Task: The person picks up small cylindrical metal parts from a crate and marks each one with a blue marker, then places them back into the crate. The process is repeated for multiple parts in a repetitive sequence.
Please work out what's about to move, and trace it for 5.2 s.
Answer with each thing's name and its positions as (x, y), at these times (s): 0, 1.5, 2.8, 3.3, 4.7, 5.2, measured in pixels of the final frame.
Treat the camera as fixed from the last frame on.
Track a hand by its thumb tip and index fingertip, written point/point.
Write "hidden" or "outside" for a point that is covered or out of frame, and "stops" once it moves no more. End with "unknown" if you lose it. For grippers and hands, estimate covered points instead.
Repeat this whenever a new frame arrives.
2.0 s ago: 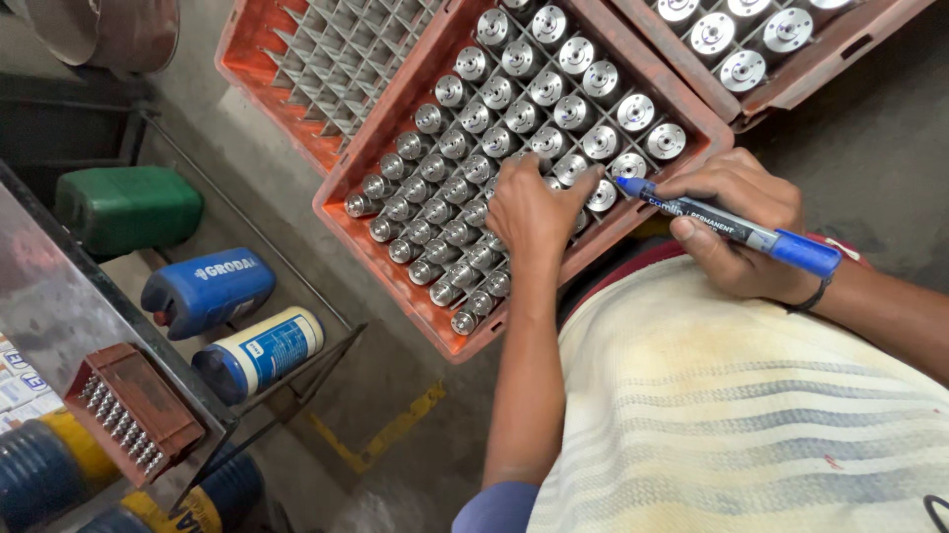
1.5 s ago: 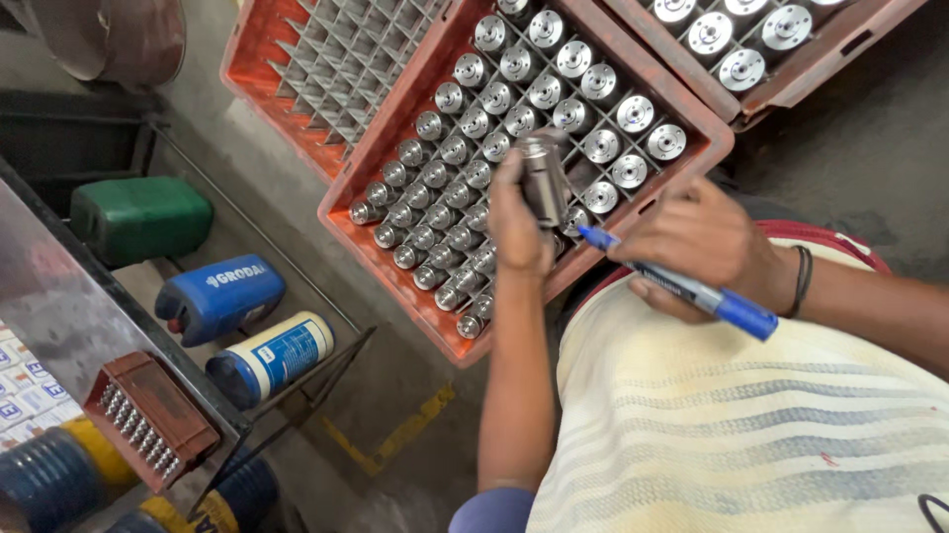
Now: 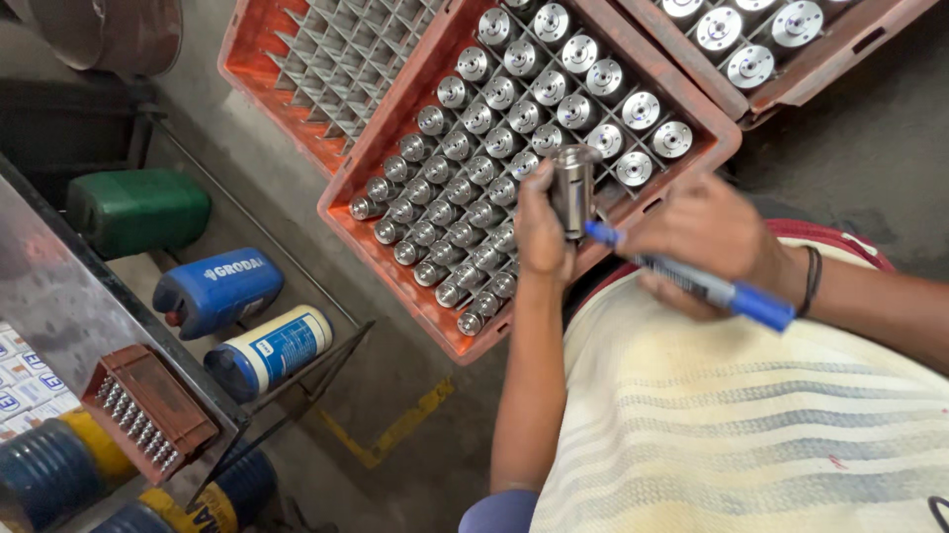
blue permanent marker: (691, 277) (673, 269) (668, 217) (635, 174) (675, 243) (632, 297)
steel cylinder: (574, 190) (606, 202) stops
steel cylinder: hidden (557, 207) (559, 232) (574, 220) stops
steel cylinder: hidden hidden hidden hidden (497, 260) (528, 241)
left hand: (539, 163)/(578, 149) (526, 184)/(554, 167) (579, 237)/(569, 230) (573, 239)/(533, 239) (524, 247)/(510, 243) (498, 229)/(519, 206)
right hand: (645, 260)/(634, 243) (629, 269)/(616, 245) (624, 232)/(609, 192) (618, 190)/(602, 173) (636, 247)/(620, 216) (594, 294)/(577, 277)

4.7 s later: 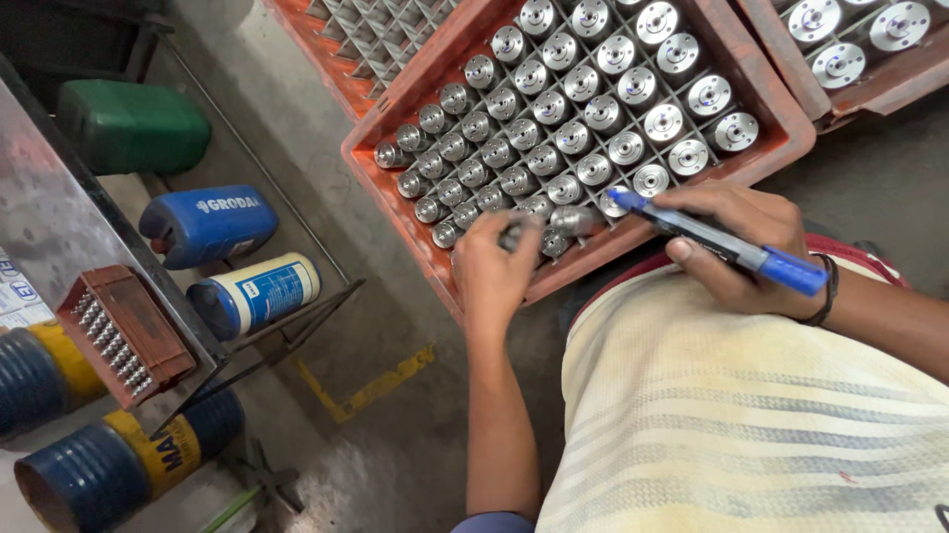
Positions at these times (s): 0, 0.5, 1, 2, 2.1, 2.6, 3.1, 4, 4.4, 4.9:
blue permanent marker: (716, 240) (661, 289) (672, 277) (641, 283) (640, 309) (654, 279) (657, 268) (621, 314) (627, 277) (607, 330)
steel cylinder: (519, 232) (552, 218) (554, 225) (539, 230) (538, 234) (512, 244) (528, 239) stops
left hand: (549, 223)/(533, 217) (524, 201)/(548, 180) (543, 200)/(548, 184) (516, 210)/(542, 205) (511, 213)/(539, 207) (527, 237)/(517, 231) (513, 278)/(482, 270) (493, 251)/(499, 235) (491, 289)/(473, 286) (432, 260)/(467, 239)
right hand: (674, 238)/(664, 204) (622, 280)/(606, 260) (625, 286)/(611, 270) (595, 294)/(586, 277) (598, 291)/(589, 279) (607, 281)/(594, 262) (615, 270)/(597, 246) (583, 305)/(570, 292) (591, 281)/(571, 260) (573, 319)/(553, 306)

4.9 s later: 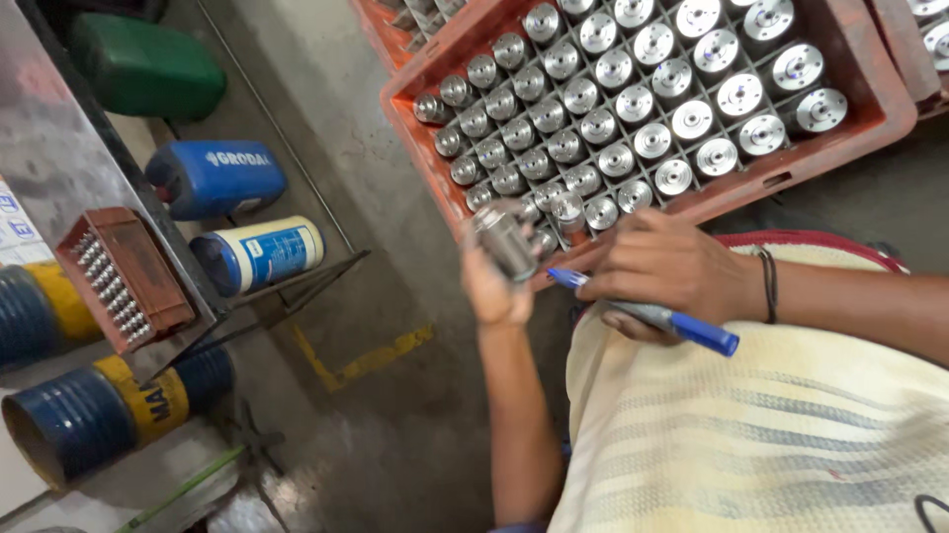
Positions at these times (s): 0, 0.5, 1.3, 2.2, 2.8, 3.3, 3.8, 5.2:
blue permanent marker: (645, 311) (661, 279) (637, 242) (650, 281) (673, 243) (651, 283) (669, 254) (688, 258)
steel cylinder: (506, 244) (538, 241) (512, 256) (512, 256) (512, 256) hidden hidden hidden
steel cylinder: hidden hidden hidden hidden (499, 183) (561, 196) (515, 195) hidden
left hand: (460, 225)/(497, 208) (525, 221)/(529, 207) (492, 204)/(461, 192) (525, 201)/(528, 187) (514, 189)/(484, 176) (524, 186)/(535, 169) (520, 178)/(511, 185) (553, 161)/(557, 153)
right hand: (608, 297)/(590, 281) (614, 289)/(597, 269) (605, 259)/(579, 225) (615, 282)/(595, 260) (631, 244)/(613, 214) (611, 270)/(598, 247) (626, 252)/(604, 228) (646, 249)/(629, 226)

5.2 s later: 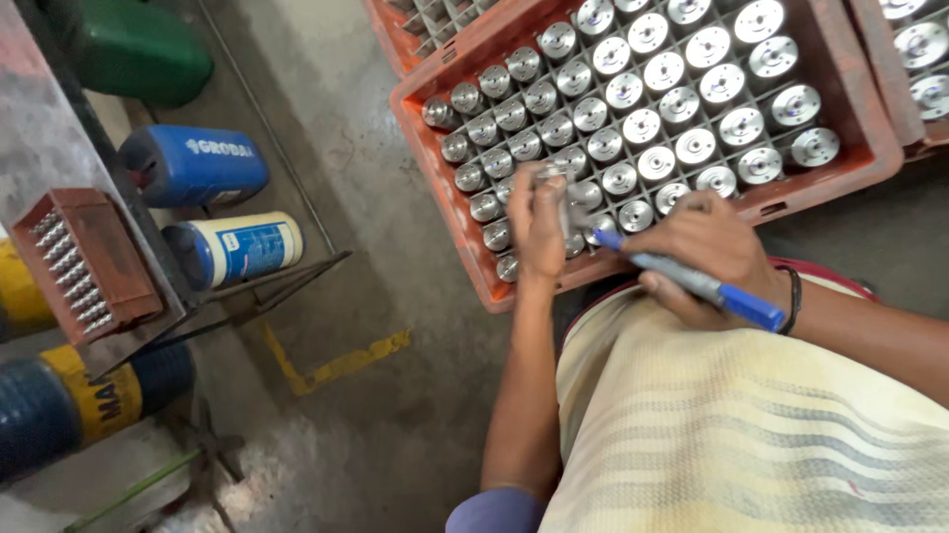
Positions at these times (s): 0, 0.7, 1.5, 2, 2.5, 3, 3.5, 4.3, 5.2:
blue permanent marker: (687, 278) (743, 252) (700, 293) (751, 250) (716, 286) (743, 266) (768, 250) (743, 269) (801, 249)
steel cylinder: hidden (547, 167) (585, 200) hidden hidden hidden hidden hidden hidden
steel cylinder: hidden hidden hidden (589, 147) (606, 184) (576, 160) hidden hidden hidden
steel cylinder: hidden hidden hidden hidden hidden hidden (618, 134) (629, 180) hidden
left hand: (556, 175)/(559, 168) (565, 173)/(540, 144) (570, 170)/(585, 165) (607, 152)/(569, 136) (576, 152)/(606, 153) (594, 155)/(572, 148) (641, 142)/(603, 118) (624, 156)/(630, 148) (596, 88)/(573, 95)
right hand: (646, 267)/(632, 244) (685, 245)/(674, 215) (659, 274)/(650, 252) (703, 243)/(696, 209) (676, 264)/(670, 237) (693, 252)/(687, 225) (722, 240)/(716, 207) (696, 262)/(688, 238) (755, 235)/(753, 201)

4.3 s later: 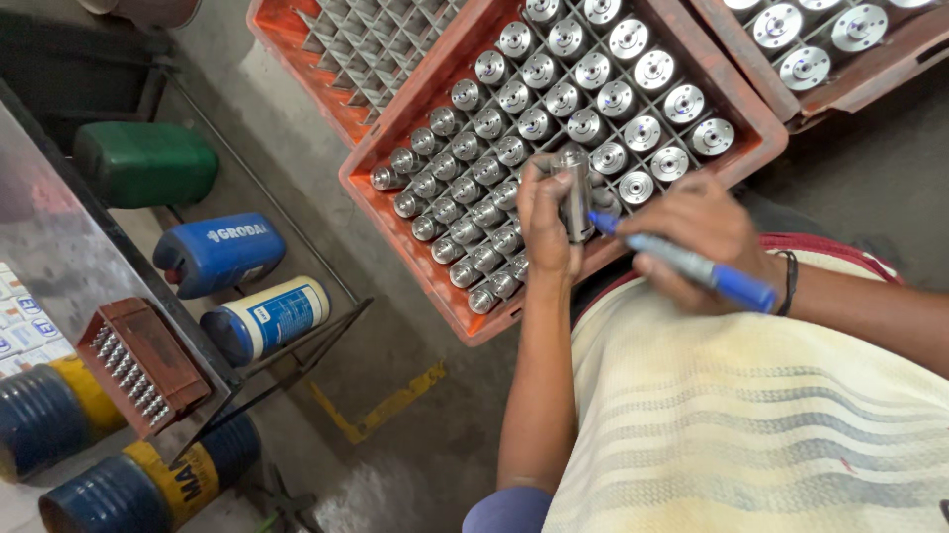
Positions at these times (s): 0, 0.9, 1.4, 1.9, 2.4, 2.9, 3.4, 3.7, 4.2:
blue permanent marker: (682, 261) (726, 233) (735, 225) (707, 236) (747, 198) (803, 164) (697, 216) (708, 214) (736, 160)
steel cylinder: hidden (475, 135) (549, 138) (584, 172) (573, 151) hidden hidden hidden hidden
steel cylinder: hidden hidden hidden hidden hidden hidden (564, 142) (584, 160) (559, 131)
left hand: (561, 175)/(568, 164) (515, 124)/(499, 133) (543, 145)/(524, 123) (568, 144)/(584, 132) (590, 159)/(556, 135) (573, 138)/(542, 138) (538, 117)/(563, 98) (567, 135)/(582, 119) (579, 136)/(546, 111)
right hand: (639, 263)/(625, 243) (681, 229)/(671, 198) (679, 224)/(669, 196) (652, 241)/(643, 221) (698, 198)/(685, 170) (745, 175)/(725, 147) (654, 207)/(640, 182) (648, 227)/(639, 209) (685, 166)/(668, 140)

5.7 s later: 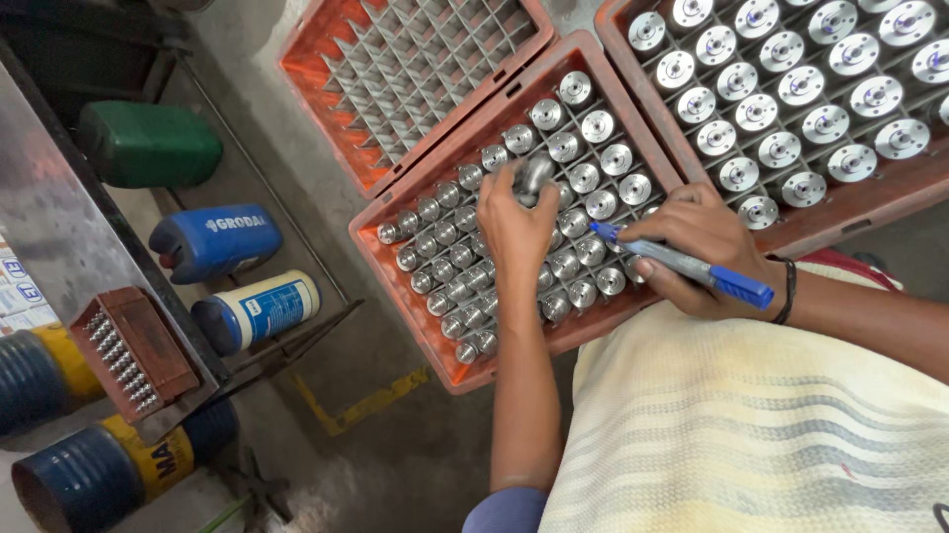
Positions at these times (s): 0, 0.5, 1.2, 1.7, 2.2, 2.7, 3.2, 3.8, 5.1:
blue permanent marker: (682, 262) (680, 261) (662, 277) (669, 253) (641, 288) (651, 283) (662, 255) (646, 276) (655, 251)
steel cylinder: (517, 139) (494, 165) (556, 209) (523, 138) stops
steel cylinder: (494, 157) (494, 157) (494, 157) (495, 160) (556, 211) (538, 209) (498, 156) stops
steel cylinder: (469, 176) (469, 176) (469, 176) (469, 176) (469, 176) (469, 176) (458, 187) (553, 226) hidden
left hand: (544, 183)/(520, 163) (491, 178)/(479, 146) (548, 185)/(559, 172) (513, 166)/(478, 159) (528, 190)/(561, 177) (531, 189)/(531, 180) (474, 180)/(447, 173) (532, 200)/(546, 189) (402, 218)/(440, 203)
right hand: (640, 260)/(628, 236) (635, 262)/(622, 236) (625, 274)/(608, 251) (632, 254)/(618, 228) (611, 285)/(591, 262) (615, 276)/(600, 259) (623, 258)/(608, 232) (610, 282)/(596, 269) (619, 255)/(605, 230)

